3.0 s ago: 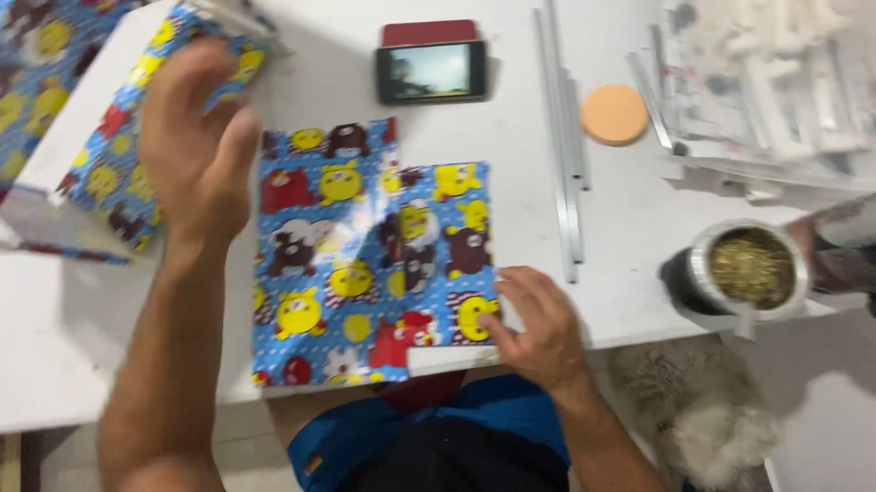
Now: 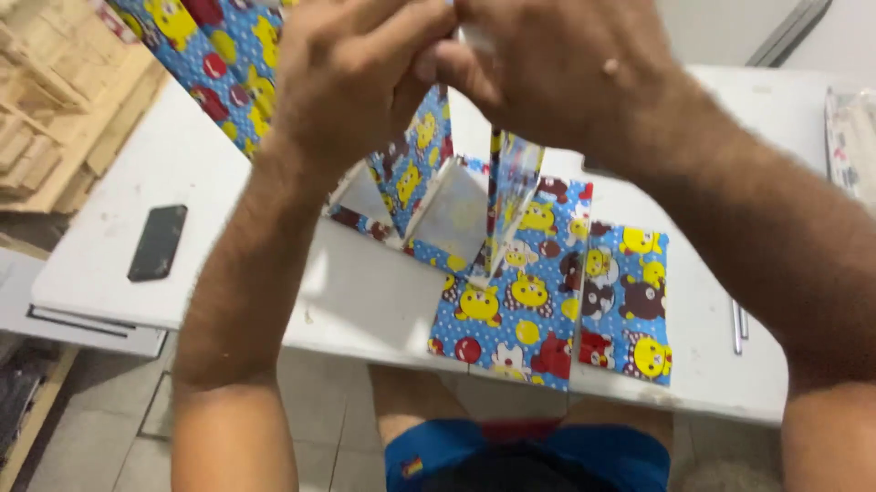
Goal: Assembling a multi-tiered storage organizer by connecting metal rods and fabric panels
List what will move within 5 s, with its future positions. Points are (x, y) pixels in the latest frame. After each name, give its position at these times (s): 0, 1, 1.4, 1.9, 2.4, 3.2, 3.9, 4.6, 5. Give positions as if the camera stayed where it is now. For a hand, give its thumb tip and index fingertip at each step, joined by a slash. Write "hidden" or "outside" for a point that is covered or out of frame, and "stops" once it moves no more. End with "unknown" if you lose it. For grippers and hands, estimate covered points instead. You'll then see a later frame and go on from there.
blue cartoon-print storage organizer: (349, 137) (347, 113) (348, 106) (352, 151) (338, 147) (338, 154) stops
fabric shelf with white end brackets: hidden (528, 125) (502, 130) (519, 172) (517, 160) (517, 165) (517, 165) (519, 164) (516, 181)
left hand: (456, 34)/(446, 25) (338, 136)/(293, 114) (367, 154)/(359, 165) (347, 106)/(329, 117) (355, 164)/(350, 174) (443, 245)/(443, 250) (459, 242)/(446, 244) (453, 252)/(460, 237) (353, 286)/(342, 284)

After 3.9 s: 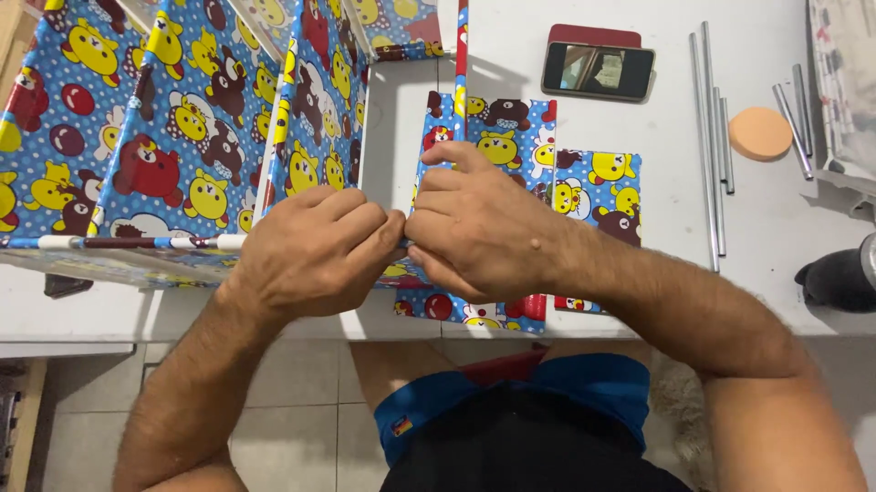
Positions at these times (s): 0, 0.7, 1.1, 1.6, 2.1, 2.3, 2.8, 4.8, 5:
blue cartoon-print storage organizer: (219, 137) (216, 132) (235, 131) (236, 133) (236, 131) (232, 127) (222, 143) (153, 94) (202, 80)
fabric shelf with white end brackets: (461, 109) (466, 105) (465, 127) (458, 130) (450, 102) (439, 90) (452, 98) hidden hidden
left hand: (401, 227)/(387, 229) (396, 240)/(402, 218) (295, 284)/(286, 281) (335, 275)/(331, 272) (299, 250)/(286, 249) (296, 257)/(261, 259) (416, 265)/(417, 275) (238, 180)/(170, 112) unknown
right hand: (411, 246)/(434, 243) (441, 258)/(439, 253) (505, 271)/(504, 230) (463, 292)/(457, 259) (451, 274)/(430, 266) (440, 258)/(427, 258) (438, 275)/(433, 271) (398, 116)/(413, 84) unknown

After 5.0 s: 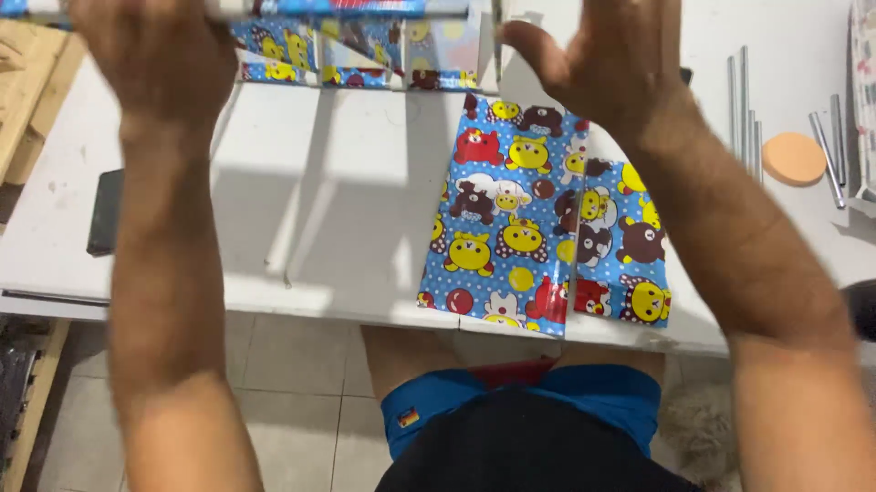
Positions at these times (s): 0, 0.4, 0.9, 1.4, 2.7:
blue cartoon-print storage organizer: (274, 52) (321, 46) (355, 42) (334, 38) (337, 67)
fabric shelf with white end brackets: hidden hidden (501, 56) (483, 49) (445, 89)
large cartoon-print fabric panel: (506, 216) (513, 248) (514, 240) (532, 209) (532, 209)

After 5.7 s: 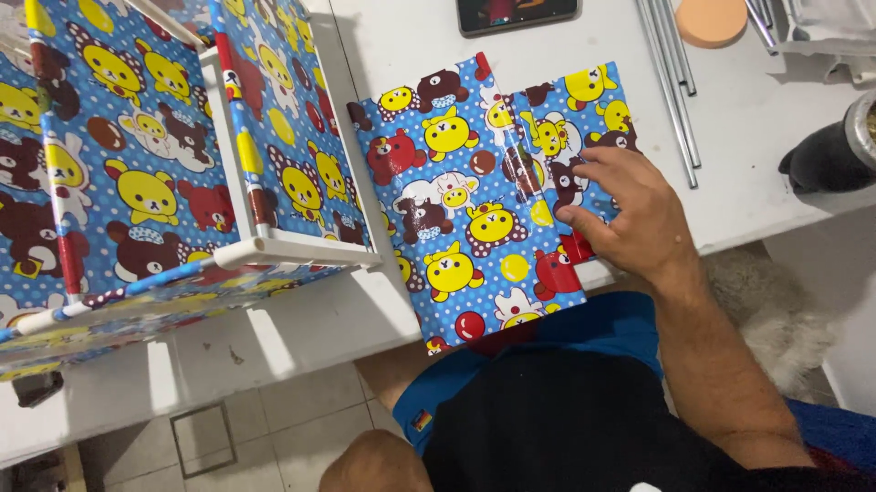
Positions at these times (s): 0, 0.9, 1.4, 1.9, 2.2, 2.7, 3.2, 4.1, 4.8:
blue cartoon-print storage organizer: (157, 184) (157, 184) (157, 184) (24, 249) (42, 241) (18, 237) (59, 188) stops
fabric shelf with white end brackets: (287, 130) (287, 130) (287, 130) (257, 104) (258, 96) (254, 72) (402, 93) (468, 84) outside
small cartoon-print fabric sleeve panel: (178, 290) (178, 290) (178, 290) (241, 310) (251, 298) (241, 284) (176, 291) stops
short metal rod: hidden hidden hidden hidden hidden (196, 245) (120, 282) stops
right hand: (558, 207)/(574, 169) (549, 215)/(562, 181) (466, 263)/(461, 215) (215, 300)/(218, 233) (199, 297)/(250, 236) (227, 266)/(229, 224) (417, 100)/(444, 84) (574, 87)/(550, 68) unknown

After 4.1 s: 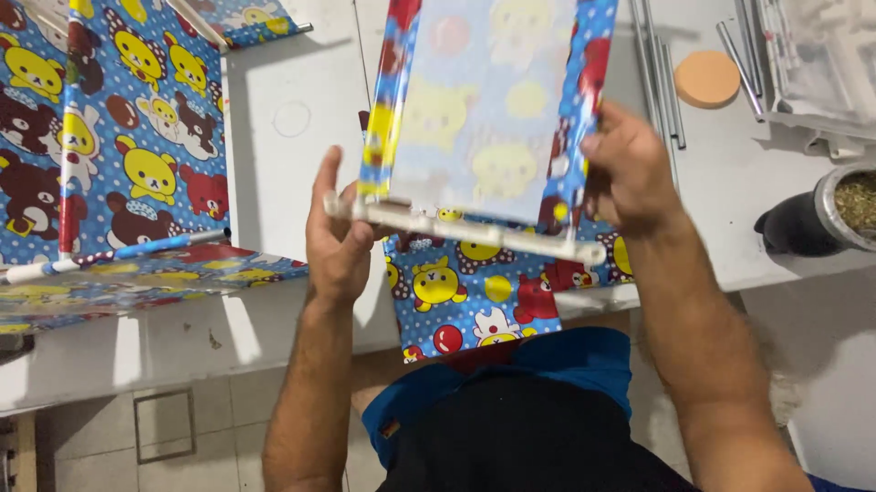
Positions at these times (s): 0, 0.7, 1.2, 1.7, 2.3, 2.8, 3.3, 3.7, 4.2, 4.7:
blue cartoon-print storage organizer: (116, 157) (116, 157) (116, 157) (116, 157) (88, 193) (87, 196) (80, 217) (84, 190) (71, 112) (46, 88)
fabric shelf with white end brackets: (482, 116) (498, 26) outside stops
small cartoon-print fabric sleeve panel: (199, 265) (199, 265) (199, 265) (199, 265) (248, 257) (233, 270) (228, 242) (331, 218) (620, 140) (542, 111)
short metal rod: (162, 245) (162, 245) (162, 245) (162, 245) (222, 231) (186, 249) (196, 202) (270, 173) (293, 110) (268, 83)
short metal rod: (283, 277) (283, 277) (283, 277) (283, 277) (319, 272) (322, 287) (317, 282) (370, 277) (386, 242) (380, 230)
left hand: (375, 230)/(349, 164) (420, 293)/(412, 267) (422, 297)/(415, 278) unknown

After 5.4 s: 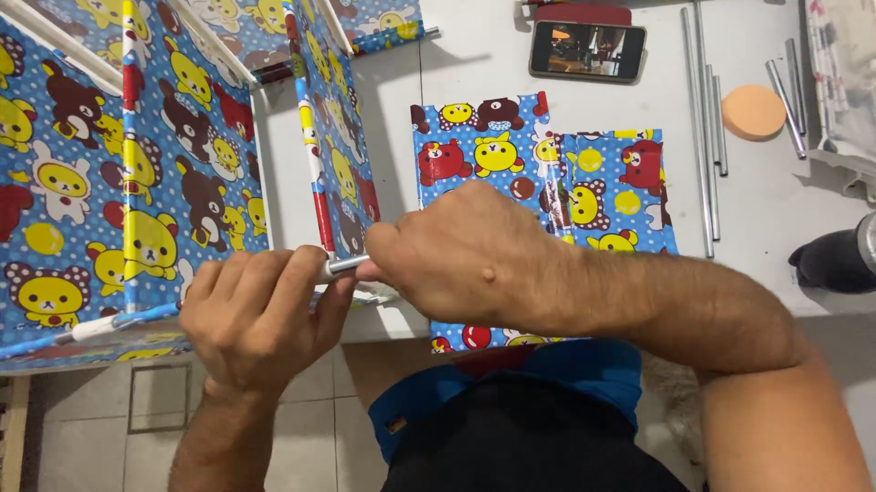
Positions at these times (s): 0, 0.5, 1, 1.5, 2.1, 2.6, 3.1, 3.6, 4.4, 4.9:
blue cartoon-print storage organizer: (171, 178) (173, 180) (183, 191) (212, 221) (194, 214) (199, 268) (206, 264) (181, 307) (147, 299) (228, 243)
short metal rod: (431, 243) (433, 238) (437, 239) (423, 233) (428, 251) (465, 286) (459, 295) (477, 327) (584, 196) (716, 112)
short metal rod: hidden hidden hidden (454, 298) (415, 308) (438, 290) (442, 290) (460, 302) (587, 176) (720, 107)
left hand: (366, 279)/(315, 262) (359, 272)/(320, 254) (346, 274)/(313, 264) (348, 257)/(318, 251) (345, 287)/(315, 271) (307, 305)/(271, 284) (405, 359)/(383, 327) (376, 332)/(385, 335) (295, 326)/(309, 342) (314, 321)/(314, 348)
right hand: (361, 275)/(413, 257) (364, 244)/(396, 231) (368, 260)/(408, 235) (362, 270)/(432, 256) (388, 279)/(446, 254) (453, 295)/(447, 292) (448, 303)/(457, 297) (462, 321)/(480, 314) (566, 202)/(564, 190) (700, 124)/(715, 92)

